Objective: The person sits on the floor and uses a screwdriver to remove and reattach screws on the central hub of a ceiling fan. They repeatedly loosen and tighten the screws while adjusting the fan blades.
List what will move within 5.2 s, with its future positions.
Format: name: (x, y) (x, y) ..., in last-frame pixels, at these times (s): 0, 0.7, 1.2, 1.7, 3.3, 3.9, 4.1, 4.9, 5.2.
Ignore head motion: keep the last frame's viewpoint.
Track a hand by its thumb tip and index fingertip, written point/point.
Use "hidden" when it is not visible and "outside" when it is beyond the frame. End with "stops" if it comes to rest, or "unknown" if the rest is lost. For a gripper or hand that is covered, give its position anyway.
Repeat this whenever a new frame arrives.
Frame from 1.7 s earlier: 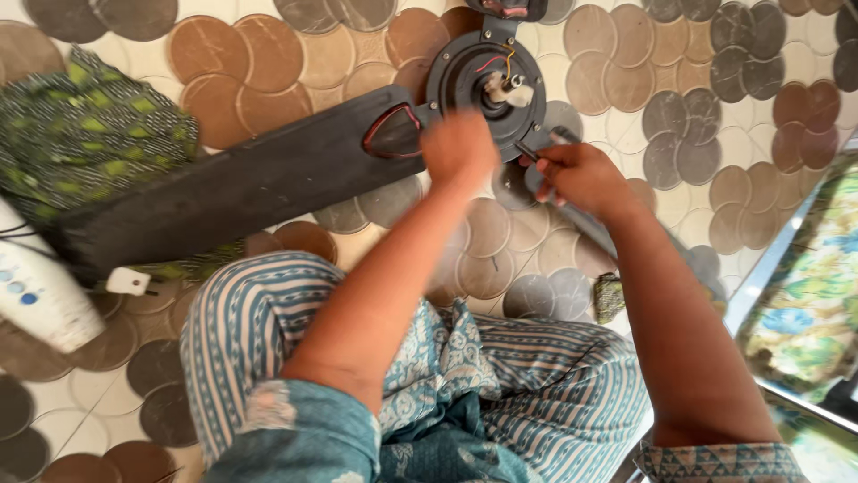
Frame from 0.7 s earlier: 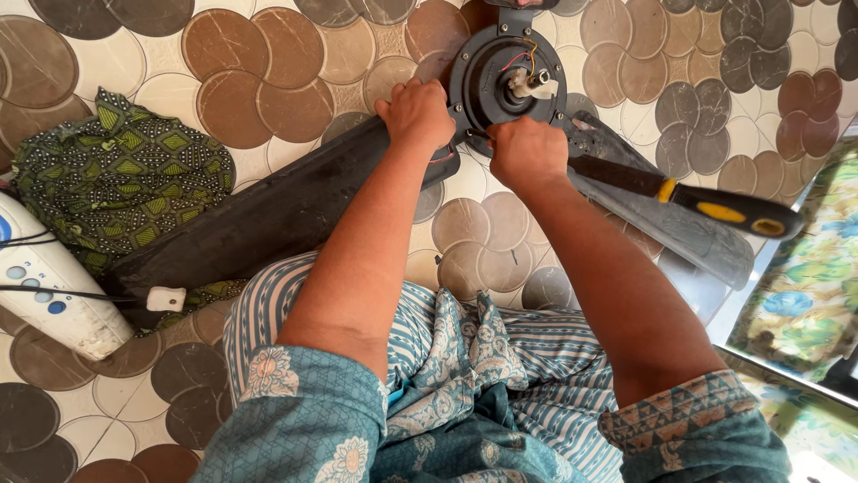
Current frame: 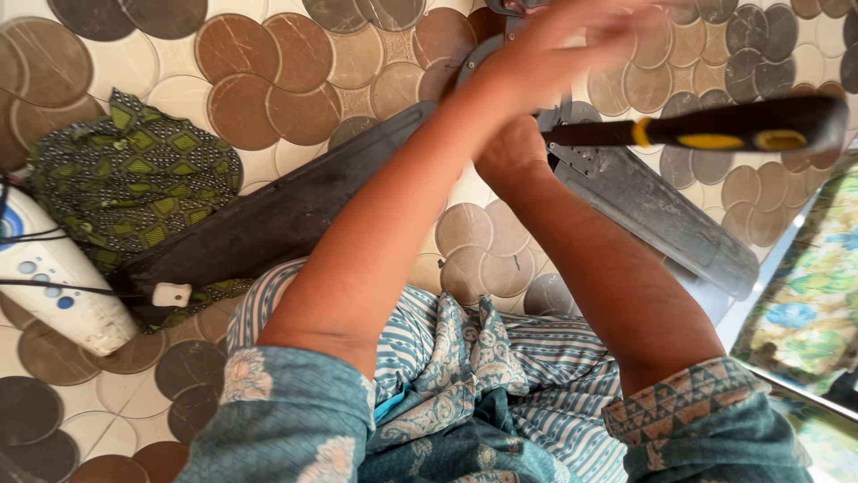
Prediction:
black and yellow screwdriver: (643, 131) (695, 24) (691, 43) (684, 92) (699, 69) (689, 61) (671, 73) (691, 42) (678, 42)
left hand: (660, 34)/outside (778, 46)/(759, 36) (731, 83)/(785, 51) (716, 129)/(811, 119) (767, 134)/(820, 66) (735, 113)/(797, 61) (691, 140)/(755, 66) (751, 97)/(816, 44) (693, 86)/(753, 35)
right hand: (484, 144)/(480, 144) (548, 146)/(595, 106) (598, 58)/(612, 45) (583, 70)/(610, 32) (568, 78)/(594, 47) (557, 76)/(579, 58) (569, 74)/(578, 67) (571, 80)/(619, 58) (570, 89)/(612, 63)

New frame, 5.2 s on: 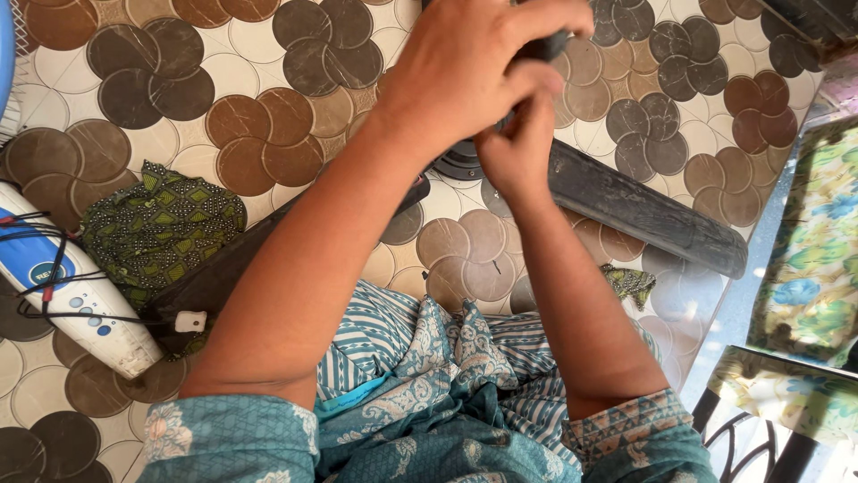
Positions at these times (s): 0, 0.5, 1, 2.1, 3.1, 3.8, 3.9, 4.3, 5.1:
black and yellow screwdriver: (539, 48) (550, 94) (543, 101) (512, 92) (501, 89) (498, 28) (491, 29) hidden hidden
black fan blade: (241, 258) (278, 238) (279, 230) (261, 253) stops
left hand: (546, 78)/(567, 30) (423, 163)/(433, 150) (434, 151)/(437, 146) (410, 143)/(432, 133) (411, 138)/(434, 126) outside/(529, 54) outside/(529, 43) (563, 42)/(518, 84) outside/(513, 18)
right hand: (481, 102)/(508, 76) (512, 107)/(536, 84) (503, 119)/(528, 96) (490, 88)/(529, 71) (476, 87)/(518, 66) (458, 105)/(476, 85) (445, 110)/(462, 88) (450, 93)/(460, 66) (442, 79)/(473, 44)

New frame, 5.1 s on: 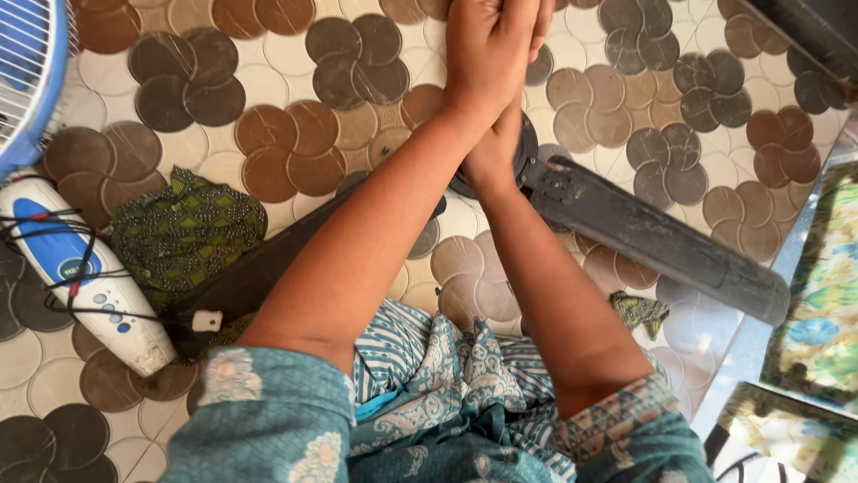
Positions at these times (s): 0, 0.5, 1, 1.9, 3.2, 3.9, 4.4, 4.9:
black and yellow screwdriver: hidden (503, 27) (557, 77) (567, 58) (602, 138) (609, 158) (594, 169) (574, 184)
black fan blade: (268, 262) (268, 262) (268, 262) (268, 262) (268, 262) (268, 262) (351, 222) (341, 223)
left hand: outside/(537, 38) outside/(536, 43) (564, 102)/(599, 59) (592, 88)/outside (443, 157)/(444, 151) (410, 104)/(409, 107) (392, 193)/(402, 166) (413, 215)/(436, 174)
right hand: (464, 93)/(496, 61) (455, 89)/(481, 61) (501, 97)/(506, 84) (477, 105)/(510, 85) (537, 110)/(562, 143) (545, 143)/(573, 172) (554, 160)/(558, 169) (533, 178)/(536, 180)

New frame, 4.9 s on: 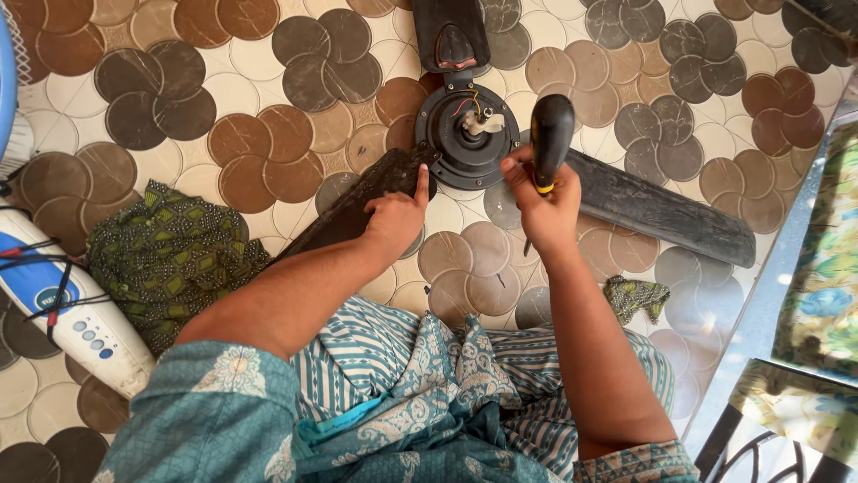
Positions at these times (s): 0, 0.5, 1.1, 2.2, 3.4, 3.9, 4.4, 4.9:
black and yellow screwdriver: (547, 164) (504, 184) (483, 190) (456, 196) (464, 193) (463, 194) (492, 189) (571, 128)
black fan blade: (328, 228) (305, 229) (342, 245) (352, 251) (280, 278) stops
left hand: (403, 212)/(420, 169) (411, 192)/(404, 165) (387, 169)/(374, 160) (419, 172)/(428, 162) (436, 171)/(438, 166) (437, 171)/(438, 167) (429, 177)/(427, 174) (439, 177)/(431, 170)
right hand: (505, 162)/(509, 164) (483, 197)/(492, 197) (467, 204)/(469, 205) (432, 207)/(440, 204) (432, 202)/(450, 204) (432, 202)/(452, 208) (476, 182)/(487, 189) (563, 127)/(567, 111)

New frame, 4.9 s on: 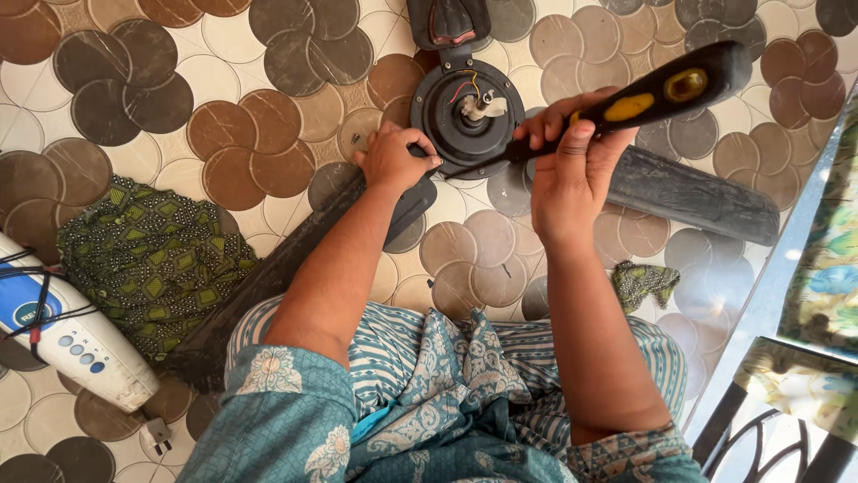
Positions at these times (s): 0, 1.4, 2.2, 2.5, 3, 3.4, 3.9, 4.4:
black and yellow screwdriver: (590, 121) (529, 107) (496, 97) (532, 62) (551, 93) (537, 86) (542, 81) hidden
left hand: (438, 163)/(429, 157) (436, 166)/(434, 155) (451, 50)/(491, 16) (629, 30)/(579, 91) (564, 130)/(615, 85) (587, 113)/(559, 47) (583, 113)/(572, 68) (626, 73)/(581, 50)
right hand: (581, 121)/(585, 101) (500, 114)/(509, 102) (464, 125)/(474, 108) (467, 135)/(466, 105) (486, 97)/(499, 63) (498, 88)/(487, 59) (480, 102)/(504, 65) (482, 93)/(511, 52)

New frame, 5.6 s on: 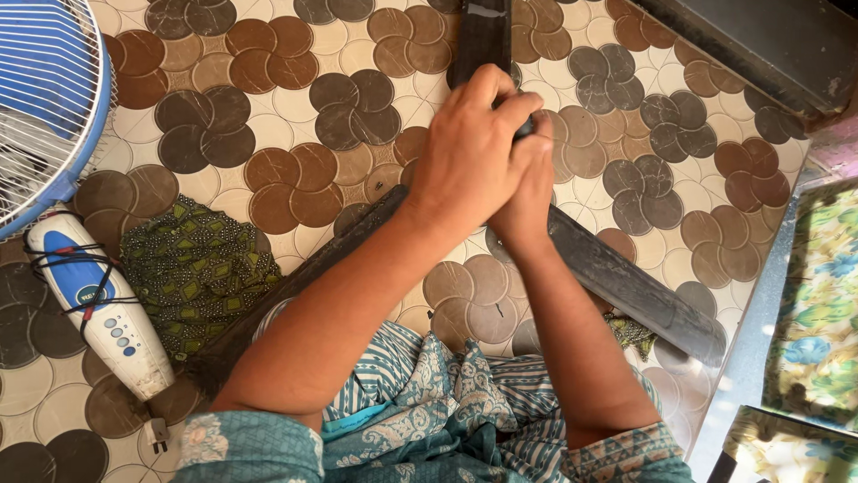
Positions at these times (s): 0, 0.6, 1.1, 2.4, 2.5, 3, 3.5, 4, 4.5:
black and yellow screwdriver: (520, 126) (507, 122) (498, 139) (507, 148) (511, 149) (488, 176) (495, 170) (470, 172) (492, 189)
left hand: (536, 138)/(534, 103) (541, 140)/(529, 82) (422, 143)/(432, 130) (540, 154)/(525, 83) (538, 165)/(537, 92) (483, 207)/(488, 161) (442, 222)/(440, 176) (434, 182)/(430, 151) (435, 184)/(427, 189)
right hand: (487, 154)/(518, 112) (483, 156)/(507, 103) (498, 162)/(505, 111) (526, 156)/(510, 94) (525, 163)/(510, 107) (481, 150)/(534, 133) (551, 172)/(507, 149) (511, 182)/(483, 150) (546, 204)/(538, 179)

